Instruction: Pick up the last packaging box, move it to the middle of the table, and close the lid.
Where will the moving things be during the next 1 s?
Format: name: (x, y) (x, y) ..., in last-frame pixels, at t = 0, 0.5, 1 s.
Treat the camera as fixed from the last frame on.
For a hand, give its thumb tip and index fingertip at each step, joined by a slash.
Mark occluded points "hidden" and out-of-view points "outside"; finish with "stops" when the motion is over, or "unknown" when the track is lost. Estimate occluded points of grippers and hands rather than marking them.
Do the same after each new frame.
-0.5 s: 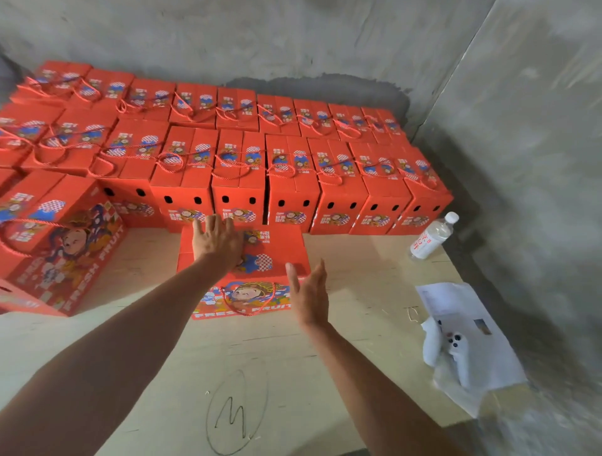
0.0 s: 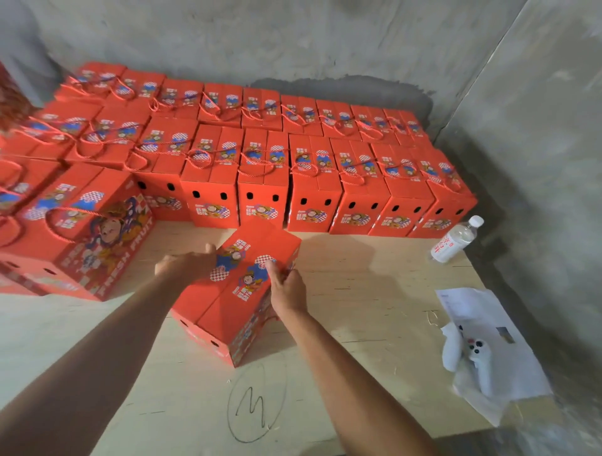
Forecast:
red fruit gift box: (237, 290) (231, 298) (194, 287)
left hand: (209, 252)/(199, 248) (218, 226)/(217, 227) (195, 176)/(195, 183)
right hand: (269, 261)/(274, 279) (241, 221)/(232, 236) (214, 187)/(189, 174)

